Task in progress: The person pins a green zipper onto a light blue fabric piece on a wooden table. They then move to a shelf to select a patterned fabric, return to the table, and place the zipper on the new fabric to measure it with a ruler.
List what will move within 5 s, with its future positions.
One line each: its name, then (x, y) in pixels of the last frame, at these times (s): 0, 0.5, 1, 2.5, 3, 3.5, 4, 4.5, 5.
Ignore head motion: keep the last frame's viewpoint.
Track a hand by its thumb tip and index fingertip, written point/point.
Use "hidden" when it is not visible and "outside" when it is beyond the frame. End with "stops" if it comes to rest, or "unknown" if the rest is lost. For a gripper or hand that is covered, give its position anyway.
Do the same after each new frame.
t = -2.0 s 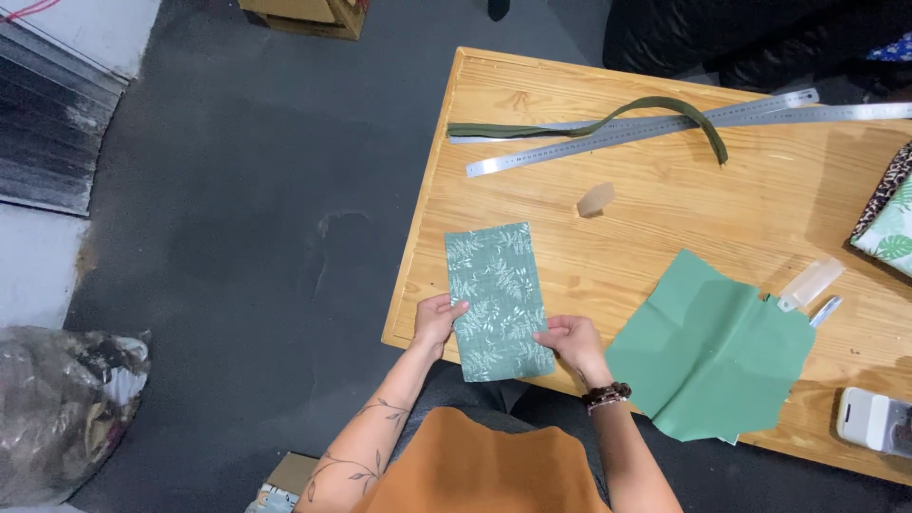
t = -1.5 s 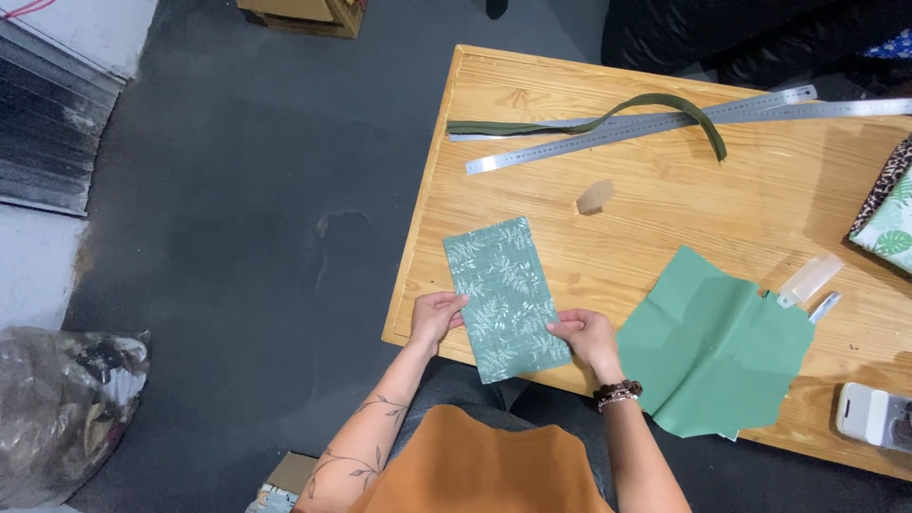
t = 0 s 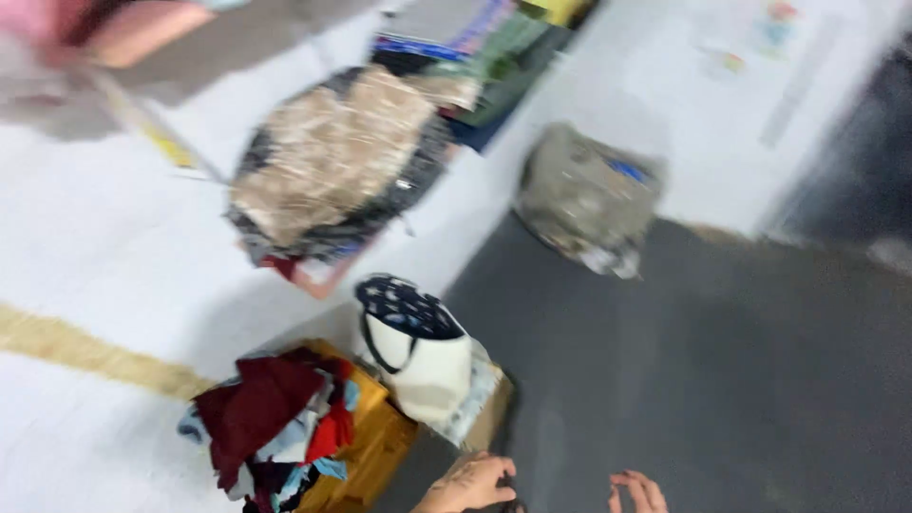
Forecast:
tan bamboo-print pouch: (349, 135) (349, 135) (321, 123) outside outside outside outside outside outside
left hand: (514, 494)/(513, 478) (443, 382)/(451, 374) (373, 129)/(339, 109) outside outside outside outside outside outside
right hand: (616, 486)/(611, 476) (464, 255)/(458, 257) (352, 125)/(355, 125) outside outside outside outside outside outside

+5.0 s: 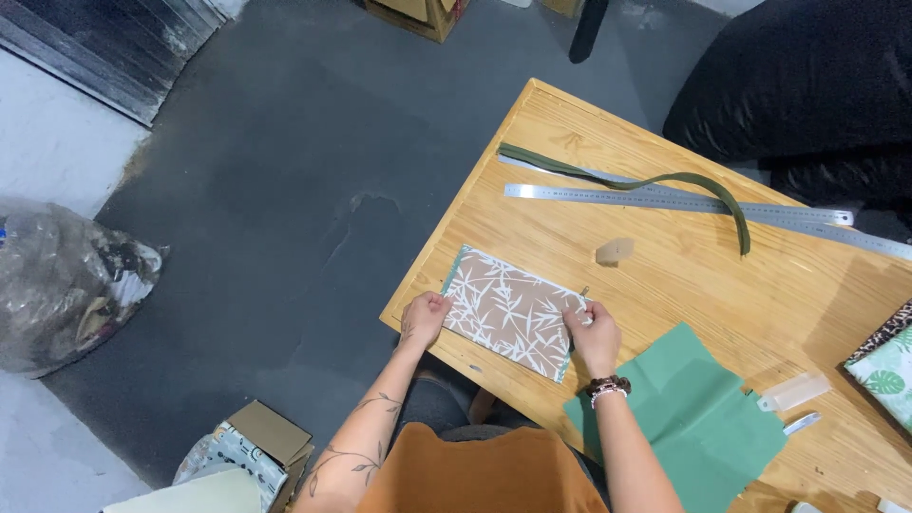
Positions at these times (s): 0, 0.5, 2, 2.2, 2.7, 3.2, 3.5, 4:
teal leaf-print fabric: (456, 264) (456, 264) (413, 300) (460, 316) (540, 349) (545, 341) (524, 338) (524, 338)
tan bamboo-print pouch: (513, 313) (507, 319) (479, 357) (479, 357) (501, 305) (279, 318) outside outside
left hand: (451, 300)/(446, 304) (429, 298)/(435, 294) (373, 312)/(396, 287) (405, 314)/(428, 297) (464, 303)/(447, 277) (345, 277)/(345, 265) (259, 329)/(265, 300) (58, 392)/(76, 391)
right hand: (564, 313)/(575, 312) (561, 312)/(575, 313) (501, 317)/(522, 299) (518, 319)/(487, 318) (584, 360)/(593, 357) (590, 356)/(626, 335) (314, 364)/(321, 319) (175, 399)/(181, 392)

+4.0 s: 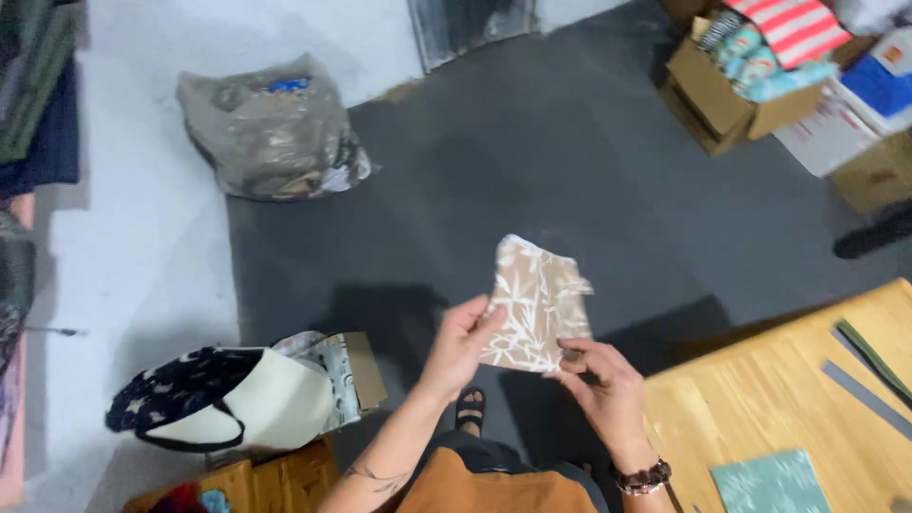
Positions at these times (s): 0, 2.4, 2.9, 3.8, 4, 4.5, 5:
teal leaf-print fabric: (770, 484) (770, 484) (770, 484) outside outside outside outside
left hand: (506, 311)/(512, 318) (418, 298)/(413, 286) (681, 493)/(686, 476) (758, 463)/(754, 454) (766, 469)/(765, 461) (764, 491)/(763, 479) (803, 451)/(798, 432)
right hand: (552, 373)/(568, 373) (492, 333)/(492, 328) outside outside outside outside outside

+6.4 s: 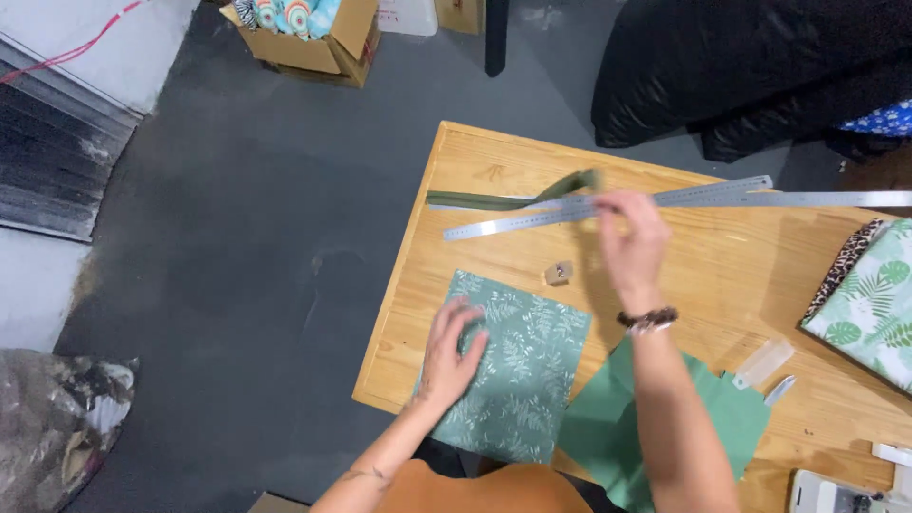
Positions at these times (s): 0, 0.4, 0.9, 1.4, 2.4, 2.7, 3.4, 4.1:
olive green zipper: (542, 197) (525, 284) (502, 366) (460, 344) (529, 299) (529, 295) stops
left hand: (486, 336)/(484, 312) (471, 301)/(467, 292) (493, 395)/(460, 399) (421, 312)/(398, 310) (475, 282)/(476, 272) (469, 274)/(468, 259) (462, 267)/(459, 259) (461, 269)/(459, 263)
right hand: (603, 208)/(594, 203) (604, 294)/(616, 281) (504, 417)/(491, 382) (496, 400)/(498, 426) (594, 316)/(606, 309) (598, 317)/(604, 307) (590, 314)/(598, 304) (591, 312)/(602, 304)

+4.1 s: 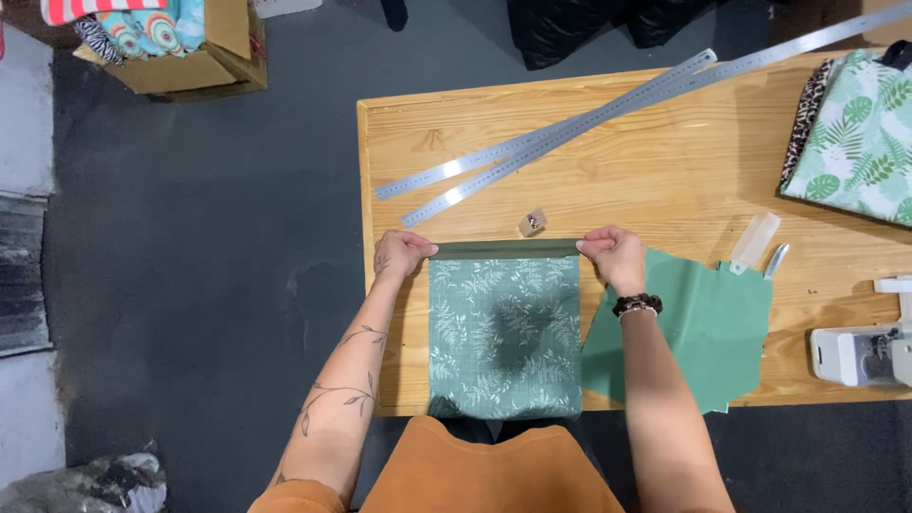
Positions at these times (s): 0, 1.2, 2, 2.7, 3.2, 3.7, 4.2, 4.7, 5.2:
olive green zipper: (506, 249) (506, 247) (506, 249) (508, 271) (514, 320) (507, 345) (474, 322) (448, 327) (448, 327)
left hand: (434, 251)/(431, 245) (431, 251)/(430, 246) (432, 250)/(429, 244) (419, 271)/(416, 265) (533, 338)/(531, 315) (522, 350)/(518, 325) (483, 336)/(482, 323) (514, 336)/(517, 331) (531, 335)/(526, 335)
right hand: (577, 251)/(586, 238) (580, 250)/(580, 237) (579, 250)/(586, 240) (593, 275)/(598, 264) (540, 323)/(539, 315) (525, 348)/(526, 326) (577, 246)/(576, 241) (578, 132)/(573, 138) (580, 135)/(577, 134)

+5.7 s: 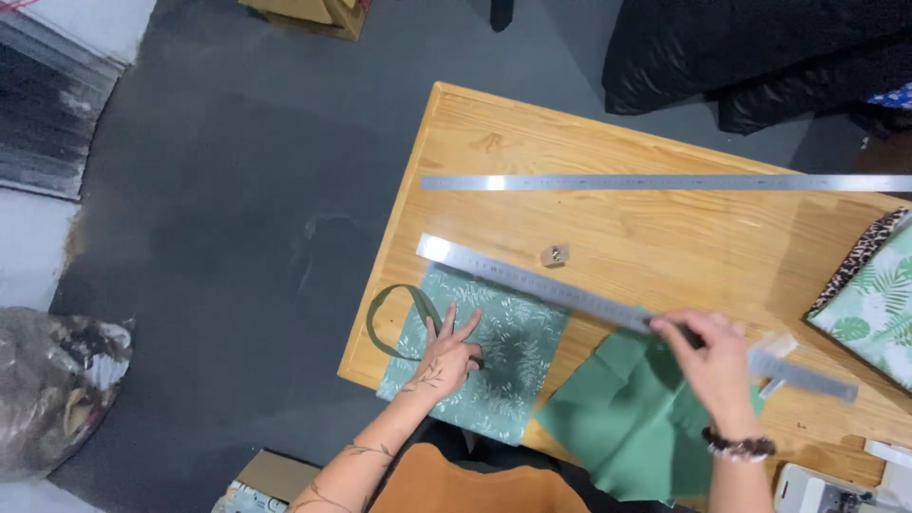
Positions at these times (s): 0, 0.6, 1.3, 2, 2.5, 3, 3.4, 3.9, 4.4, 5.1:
olive green zipper: (385, 296) (369, 288) (371, 284) (372, 283) (386, 288) (466, 320) (472, 343) (487, 360) (468, 322) (485, 301)
shorter steel ruler: (634, 318) (595, 333) (603, 332) (607, 330) (624, 215) (593, 226) (584, 228) stops
left hand: (478, 362)/(475, 368) (472, 346)/(469, 342) (477, 343)/(476, 337) (474, 335)/(477, 332) (475, 312)/(477, 306) (478, 331)/(479, 304) (487, 357)/(492, 319) (486, 383)/(501, 355) (407, 318)/(417, 294) (423, 278)/(417, 267)
right hand: (655, 326)/(653, 327) (578, 322)/(587, 332) (577, 321)/(589, 332) (584, 319)/(593, 319) (625, 215)/(631, 220) (597, 227)/(610, 213) (482, 354)/(489, 329) (517, 361)/(520, 349) (544, 344)/(549, 339) (555, 324)/(558, 317)

